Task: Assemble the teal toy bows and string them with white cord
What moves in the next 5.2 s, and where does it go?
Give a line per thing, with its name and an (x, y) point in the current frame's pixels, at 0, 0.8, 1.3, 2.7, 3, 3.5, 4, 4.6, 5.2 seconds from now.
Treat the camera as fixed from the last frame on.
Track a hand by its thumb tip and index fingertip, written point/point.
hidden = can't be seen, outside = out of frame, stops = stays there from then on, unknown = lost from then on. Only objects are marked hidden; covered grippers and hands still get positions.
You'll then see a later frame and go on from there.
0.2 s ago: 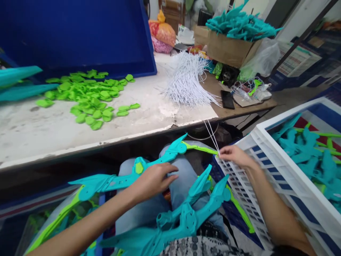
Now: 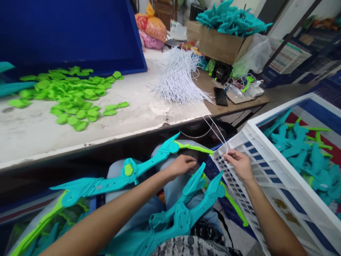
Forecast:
teal toy bow with green tips: (129, 171) (130, 171) (130, 171) (140, 166) (135, 169) (135, 169) (131, 169) (131, 168) (107, 182)
white cord: (216, 133) (209, 135) (205, 135) (142, 181) (147, 188) (119, 210) (65, 250) (61, 236) (56, 237)
white cord: (220, 131) (212, 132) (208, 133) (219, 127) (177, 141) (152, 117) hidden hidden hidden
left hand: (197, 163)/(199, 165) (208, 157)/(210, 157) (210, 156)/(211, 158) outside (72, 198)/(74, 193) (41, 235)/(64, 225) outside outside outside
right hand: (223, 155)/(223, 155) (216, 154)/(211, 153) (215, 155)/(209, 154) (216, 148)/(218, 148) (191, 112)/(195, 114) (77, 168)/(75, 161) (104, 184)/(82, 184) (100, 187)/(83, 181) (103, 187)/(85, 184)

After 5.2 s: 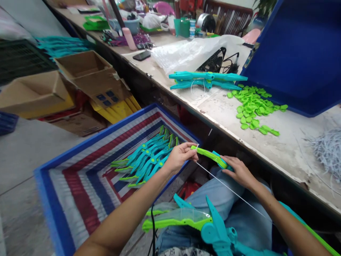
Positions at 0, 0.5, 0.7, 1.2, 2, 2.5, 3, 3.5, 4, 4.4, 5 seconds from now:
teal toy bow with green tips: (248, 182) (241, 181) (242, 183) (247, 183) (264, 193) (267, 196) (262, 195) (253, 193) (258, 191) (239, 170) (147, 175)
teal toy bow with green tips: (240, 250) (240, 250) (240, 250) (240, 250) (240, 250) (240, 250) (240, 250) (240, 250) (240, 250) (240, 250) (225, 242)
white cord: (229, 188) (227, 189) (228, 189) (233, 181) (276, 215) (280, 215) (262, 204) (252, 218) (251, 193) (236, 163) (127, 166)
left hand: (200, 149)/(198, 146) (200, 152)/(198, 148) (199, 152)/(198, 148) (200, 153)/(197, 152) (197, 141)/(197, 143) (204, 145)/(200, 145) (203, 150)/(202, 147) (199, 154)/(201, 156) (205, 144)/(206, 137) (225, 173)/(235, 162) (146, 170)/(144, 169)
right hand: (223, 169)/(219, 157) (198, 148)/(197, 150) (198, 151)/(196, 152) (203, 140)/(203, 141) (203, 148)/(199, 150) (202, 146)/(196, 138) (202, 147)/(198, 147) (201, 152)/(199, 154) (253, 191)/(253, 177) (237, 179)/(236, 164) (211, 194)/(210, 192)

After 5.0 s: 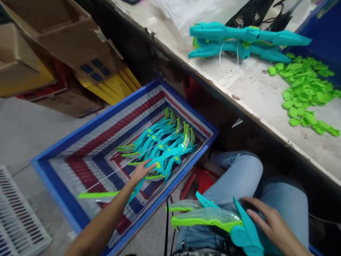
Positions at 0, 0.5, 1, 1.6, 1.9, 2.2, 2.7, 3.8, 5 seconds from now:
teal toy bow with green tips: (158, 165) (168, 163) (179, 161) stops
teal toy bow with green tips: (253, 245) (262, 245) (271, 245) outside outside (310, 218) (312, 216) (299, 221) (302, 215)

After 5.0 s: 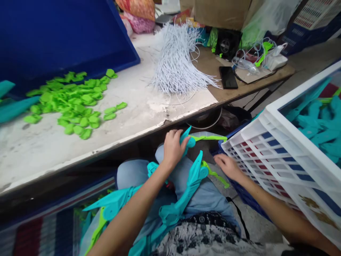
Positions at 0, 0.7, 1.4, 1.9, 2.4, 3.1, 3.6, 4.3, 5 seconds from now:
teal toy bow with green tips: (170, 214) (177, 215) (165, 206) (172, 197) stops
small green plastic cap: (121, 106) (121, 106) (121, 106) (121, 106) (135, 111) (138, 124) (151, 170) stops
small green plastic cap: hidden hidden hidden (106, 111) (106, 111) (106, 111) (106, 111) (106, 111) (135, 117)
left hand: (190, 140)/(186, 134) (215, 182)/(207, 183) (178, 200)/(185, 180) (178, 231)/(181, 204) outside/(142, 242) (147, 183)/(145, 170) (151, 156)/(154, 161) (154, 161)/(153, 153) (173, 208)/(164, 182)
right hand: (214, 157)/(213, 162) (230, 171)/(238, 176) (217, 152)/(226, 160) (130, 112)/(126, 109) (131, 109)/(140, 112) (140, 130)/(137, 125) (156, 171)/(151, 169) (151, 165)/(148, 156) (135, 116)/(131, 116)

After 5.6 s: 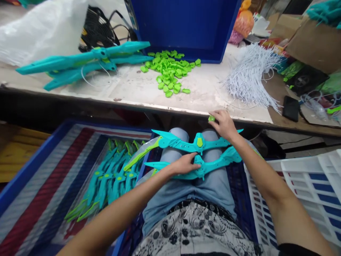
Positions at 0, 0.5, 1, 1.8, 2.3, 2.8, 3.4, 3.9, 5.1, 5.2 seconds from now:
teal toy bow with green tips: (199, 166) (198, 170) (198, 169) (199, 183) (200, 180) (200, 181) (200, 181) (208, 187) (197, 190) (197, 188)
small green plastic cap: (212, 119) (199, 169) (199, 171) (201, 180) hidden hidden hidden hidden (199, 189) (198, 189)
small green plastic cap: (186, 91) (186, 91) (186, 91) (187, 90) (206, 105) (201, 176) (199, 186) hidden hidden hidden
left hand: (201, 167)/(201, 160) (202, 160)/(195, 166) (202, 165)/(198, 165) (193, 196)/(198, 174) (198, 176)/(196, 176) (202, 174)/(199, 176) (202, 183)/(197, 178) (202, 195)/(203, 181) (133, 203)/(136, 200) (131, 197)/(133, 194)
right hand: (208, 124)/(206, 118) (201, 174)/(194, 171) (197, 173)/(197, 157) (189, 91)/(188, 91) (204, 103)/(204, 101) (204, 178)/(199, 173) (200, 188)/(200, 175) (203, 189)/(201, 180) (159, 163)/(158, 158) (171, 127)/(170, 124)

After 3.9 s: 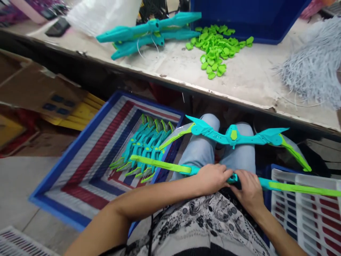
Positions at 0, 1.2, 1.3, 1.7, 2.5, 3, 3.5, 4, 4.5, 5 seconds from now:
teal toy bow with green tips: (233, 178) (220, 178) (221, 176) (223, 174) stops
small green plastic cap: hidden (223, 65) (223, 65) (223, 69) (245, 79) (259, 83) (259, 90) (245, 129) (239, 132) (240, 137)
left hand: (230, 184)/(231, 172) (166, 170)/(166, 169) (166, 164)/(166, 163) (218, 144)/(220, 138) (238, 133)/(226, 133) (237, 129)/(233, 124) (238, 129)/(233, 130) (239, 126)/(232, 132) (240, 133)/(232, 131) (238, 135)/(230, 132)
right hand: (231, 179)/(230, 170) (195, 142)/(194, 138) (213, 109)/(210, 107) (225, 70)/(221, 71) (245, 80)/(239, 77) (249, 89)/(248, 87) (254, 96)/(254, 93) (239, 137)/(236, 132) (232, 138)/(237, 127) (239, 135)/(240, 126)

